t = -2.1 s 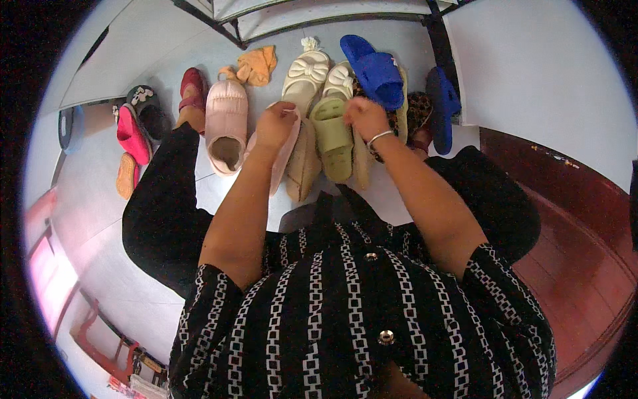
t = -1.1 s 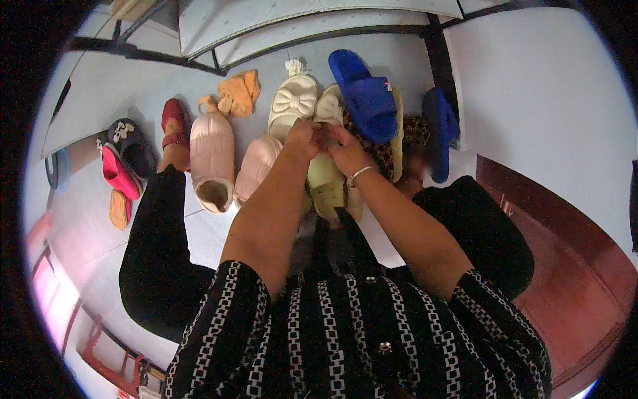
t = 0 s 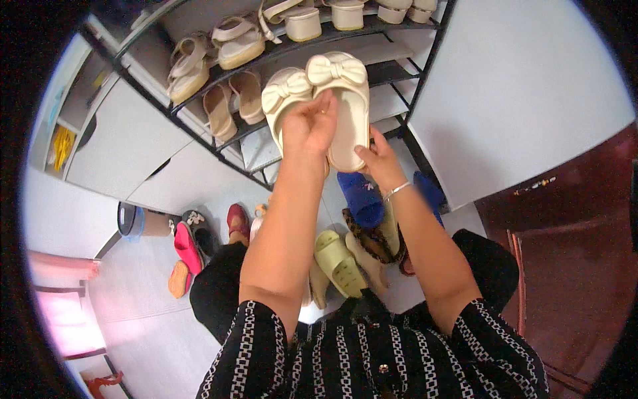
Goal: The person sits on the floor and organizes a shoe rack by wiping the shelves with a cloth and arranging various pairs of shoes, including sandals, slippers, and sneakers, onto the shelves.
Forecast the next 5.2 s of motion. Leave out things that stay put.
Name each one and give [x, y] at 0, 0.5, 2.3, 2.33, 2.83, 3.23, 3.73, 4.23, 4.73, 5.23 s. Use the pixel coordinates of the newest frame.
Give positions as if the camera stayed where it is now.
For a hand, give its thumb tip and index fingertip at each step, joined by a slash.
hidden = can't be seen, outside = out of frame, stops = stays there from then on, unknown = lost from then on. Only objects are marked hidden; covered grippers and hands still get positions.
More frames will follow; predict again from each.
cream slide with bow: [285, 108] [303, 100] hidden hidden hidden hidden hidden hidden [281, 76] [281, 76]
cream slide with bow: [343, 108] [334, 79] hidden hidden hidden hidden hidden hidden [338, 43] [338, 43]
light green slide: [340, 263] [340, 263] [340, 263] [340, 263] [341, 270] [332, 263] [336, 262] [324, 234] [331, 238] [324, 244]
light green slide: [390, 227] [390, 227] [390, 227] [390, 227] [390, 227] [390, 227] [390, 227] [401, 229] [396, 221] [352, 227]
leopard print slipper: [368, 237] [368, 237] [368, 237] [368, 237] [352, 228] [352, 236] stops
left hand: [313, 102]/[315, 96] [305, 88]/[298, 72] [320, 267]/[322, 258] [322, 269]/[323, 260] [344, 290]/[347, 274] [320, 276]/[315, 255] [310, 269]/[300, 254] [320, 257]/[313, 245] [325, 263]/[319, 248] [325, 264]/[322, 259]
right hand: [355, 149]/[359, 129] [348, 90]/[360, 68] [397, 246]/[403, 240] [396, 249]/[403, 242] [372, 238]/[379, 225] [363, 263]/[368, 255] [352, 277]/[359, 266] [400, 244]/[412, 239] [388, 258]/[394, 253] [360, 265]/[362, 250]

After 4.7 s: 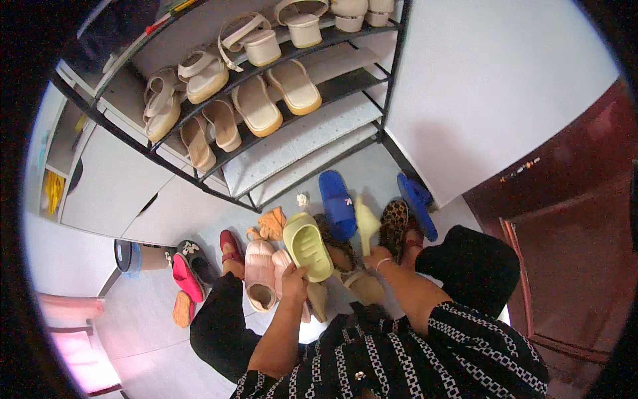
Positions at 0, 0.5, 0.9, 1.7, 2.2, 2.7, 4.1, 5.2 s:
light green slide: [308, 246] [306, 253] [306, 250] [318, 79] [317, 68] [321, 66] hidden hidden
light green slide: [366, 223] [325, 237] [329, 236] [360, 68] [351, 66] [353, 59] hidden hidden
pink puffy slipper: [283, 274] [283, 274] [283, 274] [283, 274] [283, 274] [283, 274] [289, 245] [267, 223]
left hand: [308, 269]/[302, 258] [310, 271]/[307, 268] [312, 276]/[312, 274] [316, 103]/[316, 107] [319, 84]/[300, 75] [322, 89]/[302, 77] [291, 254]/[291, 256] [276, 234]/[273, 230]
right hand: [366, 258]/[371, 252] [340, 268]/[340, 254] [345, 252]/[352, 244] [373, 87]/[368, 94] [363, 79]/[374, 79] [362, 80]/[374, 71] [338, 233]/[342, 234] [383, 183]/[387, 179]

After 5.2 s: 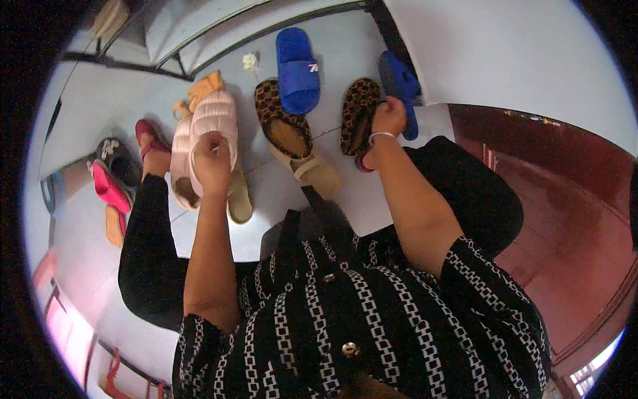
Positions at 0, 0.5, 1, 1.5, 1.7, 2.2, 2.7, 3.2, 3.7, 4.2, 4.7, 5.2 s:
blue slide with white logo: [297, 72] [295, 81] [234, 60] [145, 37] [166, 43] [152, 40] [154, 38] [156, 32] [146, 35] stops
blue slide with white logo: [400, 88] [389, 111] [337, 47] [195, 19] [185, 26] [189, 7] [188, 0] outside [176, 13] stops
leopard print slipper: [282, 121] [282, 121] [282, 121] [282, 121] [282, 121] [282, 121] [282, 121] [282, 121] [282, 121] [266, 128] [217, 109] [208, 88]
leopard print slipper: [358, 116] [358, 116] [358, 116] [358, 116] [358, 116] [358, 116] [358, 116] [358, 121] [358, 123] [338, 120] [229, 85] [239, 54]
pink puffy slipper: [214, 135] [191, 146] stops
left hand: [224, 142]/[220, 135] [284, 92]/[292, 76] [229, 71]/[225, 81] [165, 31]/[163, 32] [155, 10]/[157, 8] [163, 71]/[172, 75] [158, 60]/[164, 64] [156, 55]/[165, 59] [270, 171]/[264, 173] [262, 152]/[258, 151] [263, 133]/[255, 116] [260, 120]/[248, 97]
right hand: [382, 105]/[388, 102] [403, 100]/[411, 99] [341, 55]/[351, 39] [207, 8]/outside outside [221, 31]/[230, 32] [213, 16]/[224, 17] [213, 12]/[223, 16] [357, 141]/[366, 142] [333, 135]/[350, 131] [258, 129]/[257, 109] [288, 93]/[301, 72]

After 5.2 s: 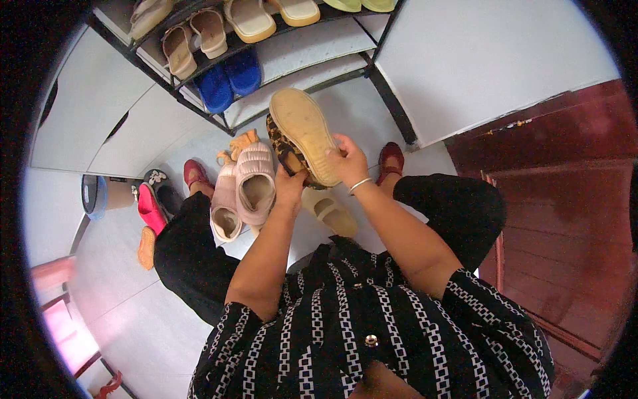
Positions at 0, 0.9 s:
leopard print slipper: [284, 150] [357, 16]
leopard print slipper: [304, 135] [405, 6]
left hand: [307, 169]/[298, 153] [358, 36]/[353, 37]
right hand: [325, 152]/[332, 137] [376, 47]/[381, 47]

